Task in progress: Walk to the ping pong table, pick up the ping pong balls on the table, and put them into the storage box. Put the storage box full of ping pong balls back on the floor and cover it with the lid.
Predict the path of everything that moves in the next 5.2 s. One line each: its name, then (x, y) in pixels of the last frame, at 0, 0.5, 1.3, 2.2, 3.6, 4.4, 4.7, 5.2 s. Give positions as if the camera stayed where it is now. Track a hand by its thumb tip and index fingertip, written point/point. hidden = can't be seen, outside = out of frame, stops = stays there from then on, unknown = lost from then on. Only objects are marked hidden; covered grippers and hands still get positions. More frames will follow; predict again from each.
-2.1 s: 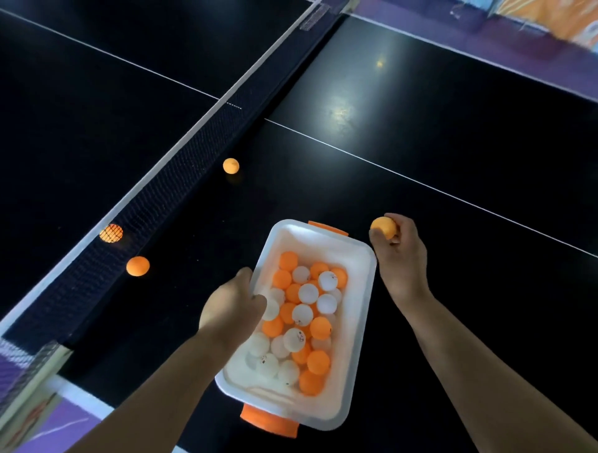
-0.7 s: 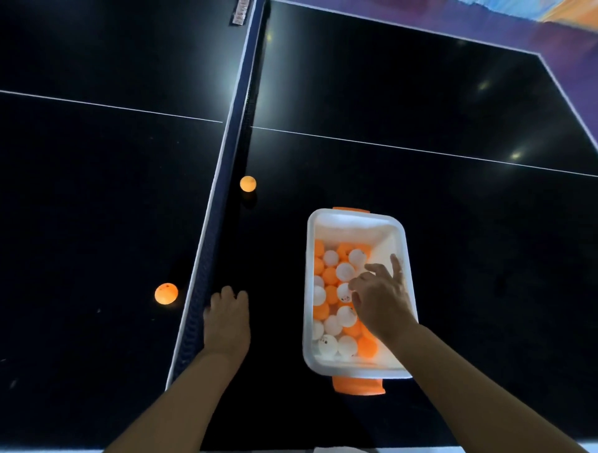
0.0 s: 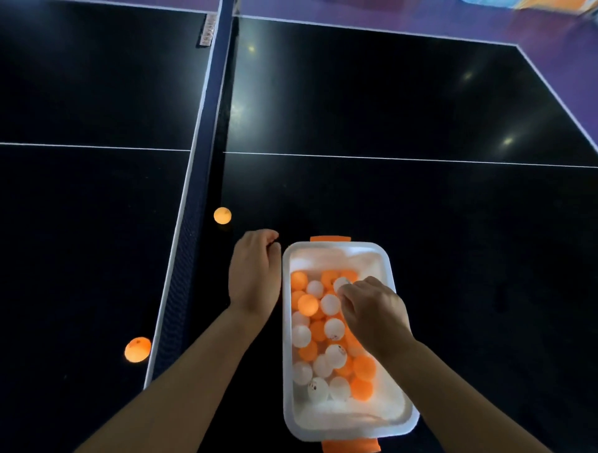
white storage box with orange latches: (346, 341) (346, 341) (346, 341) (346, 341) (356, 349) outside hidden hidden
orange ping pong ball: (222, 216) (249, 231) (314, 268) (296, 291) hidden hidden hidden hidden
left hand: (272, 239)/(274, 230) (240, 226)/(241, 201) (324, 275)/(313, 244) (135, 366)/(148, 333) (333, 404)/(328, 369) unknown
right hand: (348, 297)/(348, 307) (329, 260)/(324, 262) (344, 267)/(340, 268) (295, 337)/(284, 331) (421, 450)/(409, 444) outside unknown

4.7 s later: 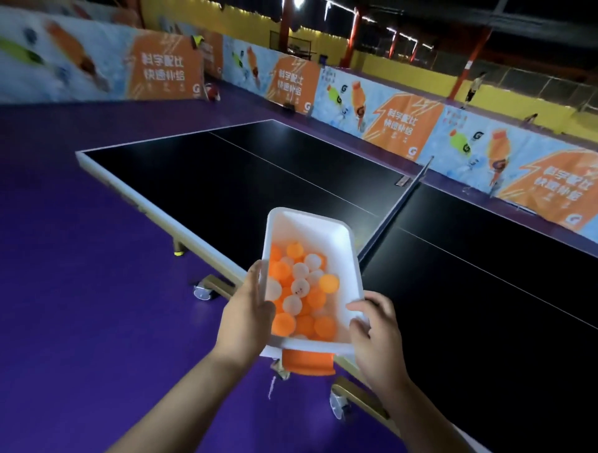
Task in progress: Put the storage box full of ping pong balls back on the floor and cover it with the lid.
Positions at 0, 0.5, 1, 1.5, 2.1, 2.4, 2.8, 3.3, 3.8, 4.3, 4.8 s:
white storage box with orange latches: (310, 283) (12, 372) outside outside outside outside outside outside outside (29, 75) (89, 71)
left hand: (264, 302)/(267, 260) outside outside outside outside outside outside outside outside (5, 59)/(8, 59) (74, 56)/(76, 56)
right hand: (357, 324)/(347, 313) (59, 401)/(51, 390) outside outside outside outside outside outside outside (31, 68)/(35, 66) (89, 66)/(92, 65)

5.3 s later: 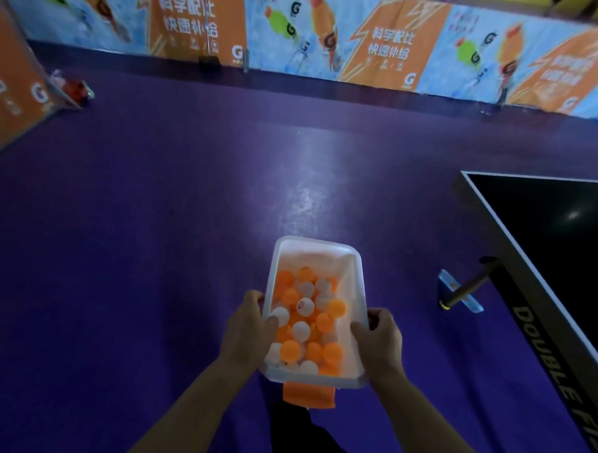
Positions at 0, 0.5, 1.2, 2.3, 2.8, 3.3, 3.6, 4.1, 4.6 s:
white storage box with orange latches: (314, 313) (340, 180) (384, 112) (481, 88) (518, 113) (521, 153) (502, 190) (477, 233) (467, 245)
left hand: (278, 307)/(265, 294) (316, 174)/(307, 169) (370, 102)/(364, 101) (467, 83)/(468, 81) (510, 106)/(513, 106) (519, 144)/(521, 146) (501, 181)/(503, 184) (479, 227)/(481, 229) (474, 239)/(474, 242)
right hand: (356, 322)/(363, 316) (366, 187)/(372, 181) (401, 121)/(407, 119) (491, 96)/(496, 93) (520, 121)/(525, 121) (520, 160)/(523, 162) (498, 196)/(500, 197) (472, 239)/(474, 239) (460, 250)/(461, 251)

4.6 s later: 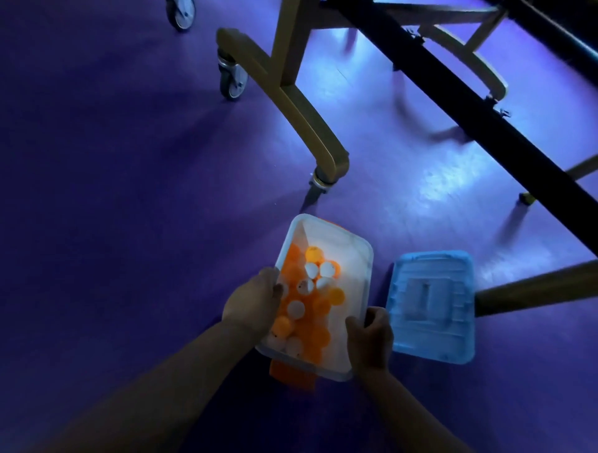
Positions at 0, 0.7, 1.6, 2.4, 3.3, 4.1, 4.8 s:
white storage box with orange latches: (317, 298) (316, 300) (293, 303) (299, 369) (273, 292) (283, 288) (282, 289)
blue lid with orange handle: (431, 305) (431, 305) (348, 289) (319, 297) (285, 274) stops
left hand: (279, 277)/(276, 273) (287, 286)/(282, 290) (274, 280)/(270, 289) (283, 300)/(261, 314) (234, 302)/(213, 302) (235, 306)/(219, 283) (237, 298)/(211, 282)
right hand: (352, 316)/(361, 314) (455, 346)/(487, 344) (290, 324)/(306, 310) (358, 314)/(366, 306) (345, 274)/(372, 268) (338, 263)/(335, 256) (344, 277)/(365, 269)

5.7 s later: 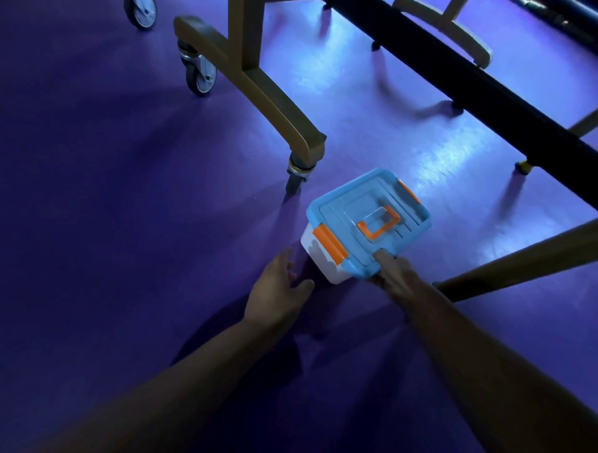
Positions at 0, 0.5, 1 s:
white storage box with orange latches: (341, 250) (325, 241) (325, 241)
left hand: (311, 278)/(291, 243) (277, 255)/(266, 231) (158, 206)/(162, 202)
right hand: (368, 254)/(364, 253) (335, 238)/(363, 222) (190, 224)/(198, 215)

